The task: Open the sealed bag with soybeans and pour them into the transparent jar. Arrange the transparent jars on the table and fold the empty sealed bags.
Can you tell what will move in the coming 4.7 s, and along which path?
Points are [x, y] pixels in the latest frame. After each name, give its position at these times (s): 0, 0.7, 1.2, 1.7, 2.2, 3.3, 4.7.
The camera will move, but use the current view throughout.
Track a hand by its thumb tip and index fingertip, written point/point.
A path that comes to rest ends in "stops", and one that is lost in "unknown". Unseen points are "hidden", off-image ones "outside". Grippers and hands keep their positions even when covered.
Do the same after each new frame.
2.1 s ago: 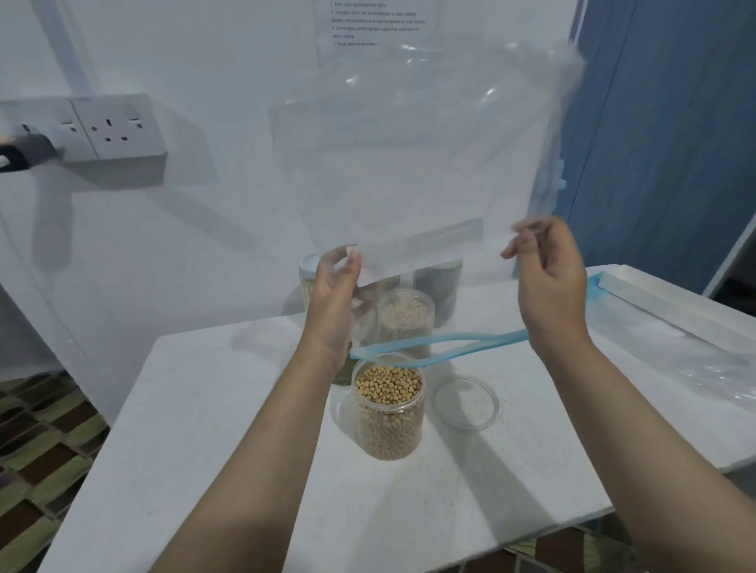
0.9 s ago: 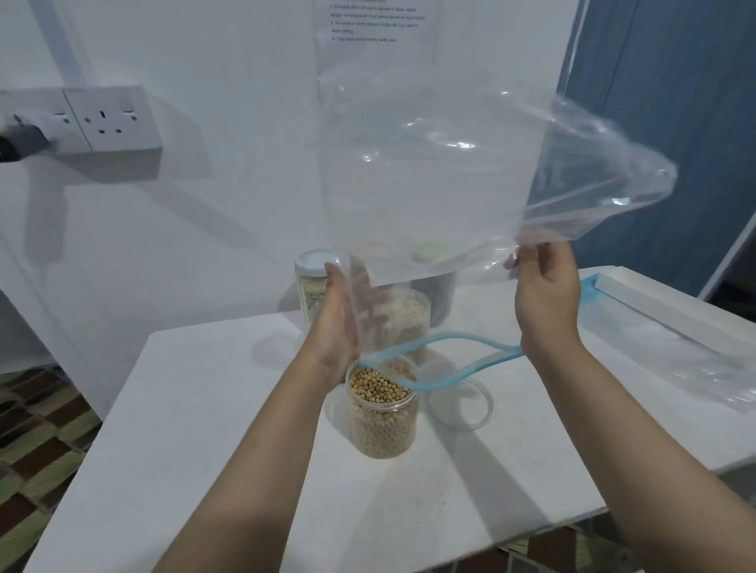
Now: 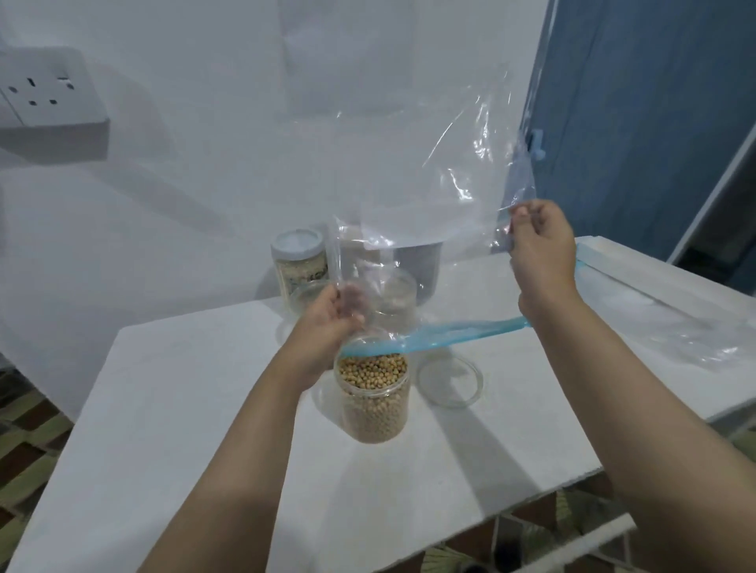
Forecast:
clear zip bag with blue seal: [431, 230] [515, 262] [713, 235] [652, 291] [646, 314] [595, 300] [595, 300]
long white box: [661, 284] [661, 284] [661, 284] [670, 266] [678, 249] [641, 257] [586, 260]
clear round lid: [450, 380] [450, 380] [450, 380] [450, 380] [450, 380] [450, 380] [372, 359]
left hand: [366, 320]/[366, 300] [403, 243]/[391, 221] [550, 225]/[564, 235] [536, 267]/[543, 277] [560, 277]/[539, 273] [593, 274]/[580, 261] [328, 362]/[321, 348]
right hand: [522, 209]/[510, 211] [604, 233]/[600, 221] outside [670, 233]/[661, 242] [674, 253]/[662, 251] [655, 256]/[638, 248] [373, 393]/[378, 346]

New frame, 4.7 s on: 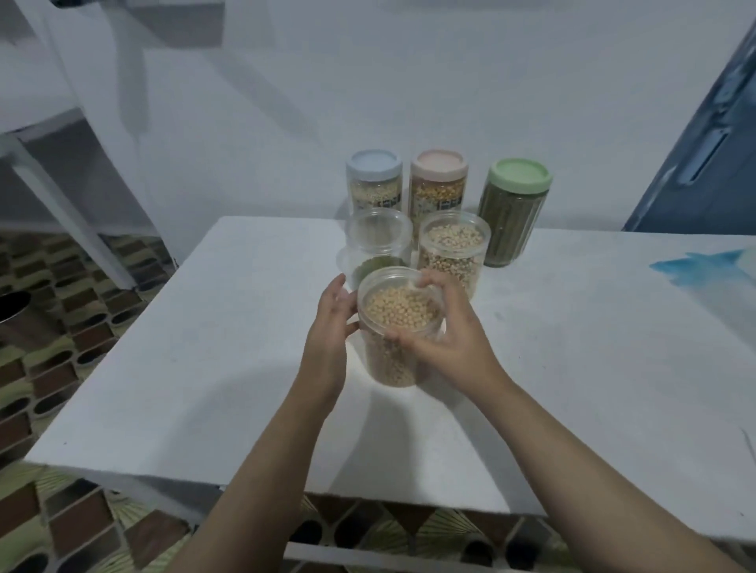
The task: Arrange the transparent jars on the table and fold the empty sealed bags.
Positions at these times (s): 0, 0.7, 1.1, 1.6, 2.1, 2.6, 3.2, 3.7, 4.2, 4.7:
clear jar of soybeans: [398, 331] [413, 333] [428, 330] [522, 320] [509, 273] [507, 281] stops
clear round lid: [400, 301] [413, 305] [430, 301] [533, 287] [520, 234] hidden hidden [520, 246] [520, 246] hidden
jar with pink lid: [438, 187] [438, 187] [438, 187] [438, 187] [438, 187] [428, 188] [433, 185] [444, 174] [449, 175] [444, 168]
jar with green lid: [513, 213] [513, 213] [513, 213] [513, 213] [513, 213] [513, 213] [513, 213] [500, 195] [496, 185] [503, 176]
clear jar of mung beans: [379, 245] [379, 245] [379, 245] [379, 245] [379, 245] [379, 245] [379, 245] [379, 245] [379, 245] [385, 261]
left hand: [349, 288]/[352, 274] [408, 356]/[404, 295] [429, 352]/[417, 291] [456, 284]/[441, 243] [450, 244]/[445, 212] [402, 191]/[385, 152] [400, 171]/[387, 145] [443, 173]/[451, 139] [443, 174]/[454, 143] [412, 243]/[386, 202]
right hand: [384, 334]/[409, 288] [390, 335]/[392, 291] [404, 334]/[410, 286] [495, 295]/[526, 263] [493, 223]/[521, 205] [433, 196]/[421, 148] [438, 181]/[431, 146] [494, 201]/[489, 157] [491, 185]/[501, 140] [438, 245]/[436, 198]

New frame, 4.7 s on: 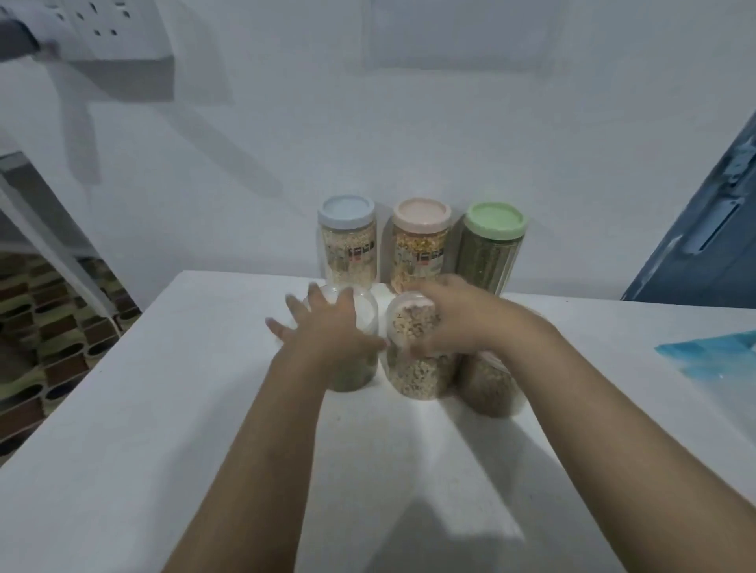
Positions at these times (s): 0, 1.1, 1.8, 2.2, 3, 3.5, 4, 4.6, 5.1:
clear zip bag with blue seal: [726, 384] [726, 384] [726, 384] [726, 384] outside outside outside outside outside
stack of clear zip bags: [736, 384] [736, 384] [736, 384] [736, 384] outside outside outside outside outside
clear jar of soybeans: [490, 380] [481, 333] [482, 311] stops
clear jar of mung beans: [351, 343] [340, 302] stops
clear jar of black-eyed peas: [419, 348] [413, 295] [409, 305] stops
left hand: [377, 331]/[351, 278] [421, 315]/[424, 282] [537, 405]/[546, 369] [729, 441]/[698, 420] outside outside [674, 477]/[658, 422] outside/[632, 449] outside/[716, 521]
right hand: [404, 343]/[407, 279] [470, 325]/[472, 276] [615, 391]/[621, 360] outside outside outside outside outside outside

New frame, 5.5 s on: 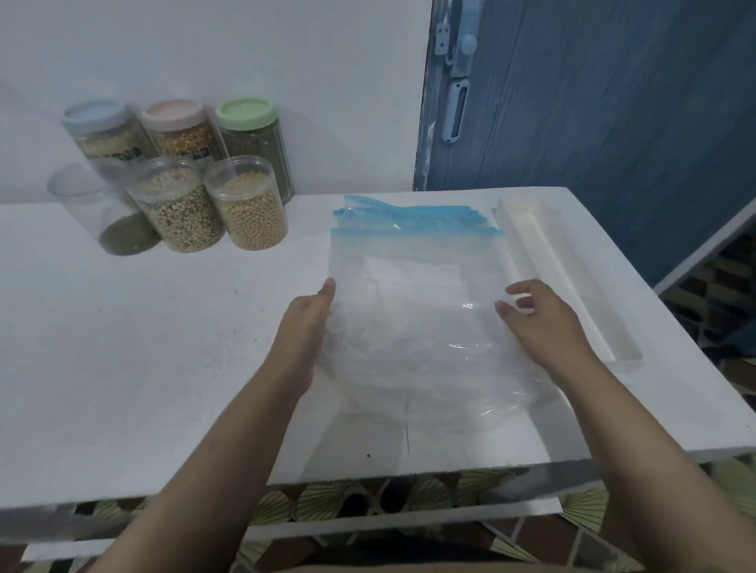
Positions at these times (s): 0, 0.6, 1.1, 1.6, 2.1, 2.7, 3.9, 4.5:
clear zip bag with blue seal: [419, 307] [425, 307] [417, 286] [422, 288] [415, 245] [418, 253] [421, 257] [419, 240]
stack of clear zip bags: [419, 307] [426, 307] [417, 285] [422, 288] [413, 244] [418, 251] [422, 250] [419, 235]
left hand: [340, 284]/[344, 308] [344, 326]/[341, 280] [338, 303]/[337, 294] [316, 343]/[355, 307] [334, 285]/[329, 272] [351, 240]/[323, 224] [406, 234]/[392, 239] [363, 246]/[358, 239]
right hand: [498, 301]/[507, 288] [498, 313]/[490, 280] [483, 287]/[480, 274] [493, 283]/[476, 273] [499, 254]/[485, 251] [486, 266]/[497, 226] [442, 257]/[431, 232] [468, 237]/[490, 249]

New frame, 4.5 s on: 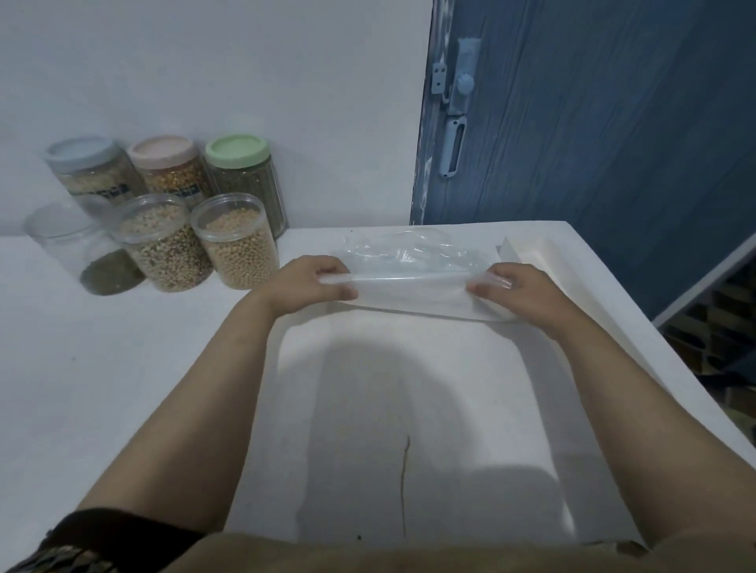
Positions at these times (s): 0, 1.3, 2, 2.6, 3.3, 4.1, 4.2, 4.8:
clear zip bag with blue seal: [416, 281] [396, 305] [436, 346] [613, 298] [526, 242] [479, 306] [481, 304] [482, 316]
stack of clear zip bags: [416, 281] [396, 305] [436, 346] [613, 298] [526, 242] [479, 306] [481, 304] [482, 316]
long white box: [591, 307] [591, 307] [591, 307] [571, 313] [547, 319] [521, 343] [525, 342] [520, 356]
left hand: [357, 291]/[351, 282] [335, 298]/[322, 313] [415, 287]/[395, 290] [505, 277]/[523, 260] [490, 321]/[482, 322] [401, 295]/[399, 274] [412, 288]/[406, 265] [427, 294]/[407, 321]
right hand: [468, 282]/[490, 294] [399, 311]/[429, 304] [441, 285]/[425, 304] [649, 254]/[633, 273] [551, 253]/[552, 217] [505, 290]/[496, 301] [501, 294]/[495, 300] [523, 285]/[511, 286]

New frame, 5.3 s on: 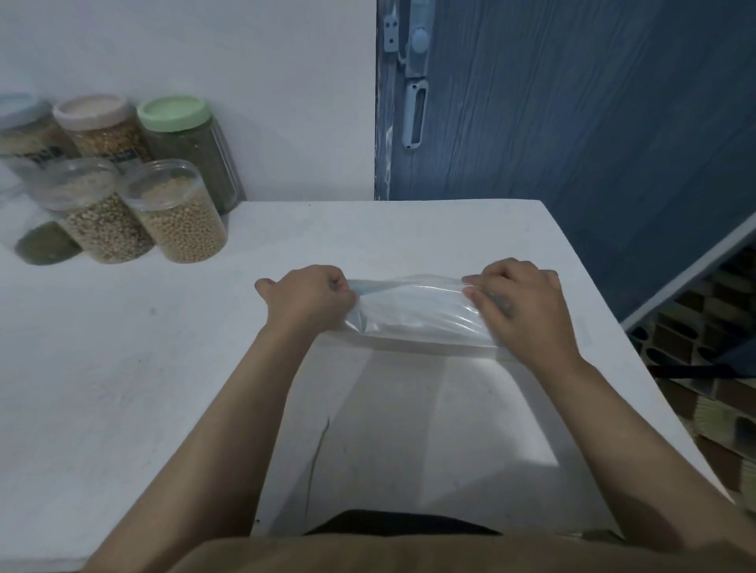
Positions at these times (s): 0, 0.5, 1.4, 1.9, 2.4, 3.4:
clear zip bag with blue seal: [419, 310] [418, 314] [417, 308] [417, 304] [406, 287] [331, 208]
stack of clear zip bags: [419, 310] [418, 314] [417, 308] [417, 304] [406, 287] [331, 208]
long white box: [431, 344] [431, 344] [431, 344] [431, 344] [418, 314] [321, 214]
left hand: [337, 285]/[332, 298] [341, 282]/[335, 304] [392, 294]/[388, 288] [385, 269]/[373, 284] [389, 319]/[367, 267] [316, 239]/[300, 190]
right hand: [475, 286]/[465, 280] [474, 294]/[490, 317] [438, 311]/[435, 284] [436, 285]/[447, 296] [421, 269]/[438, 276] [360, 193]/[365, 189]

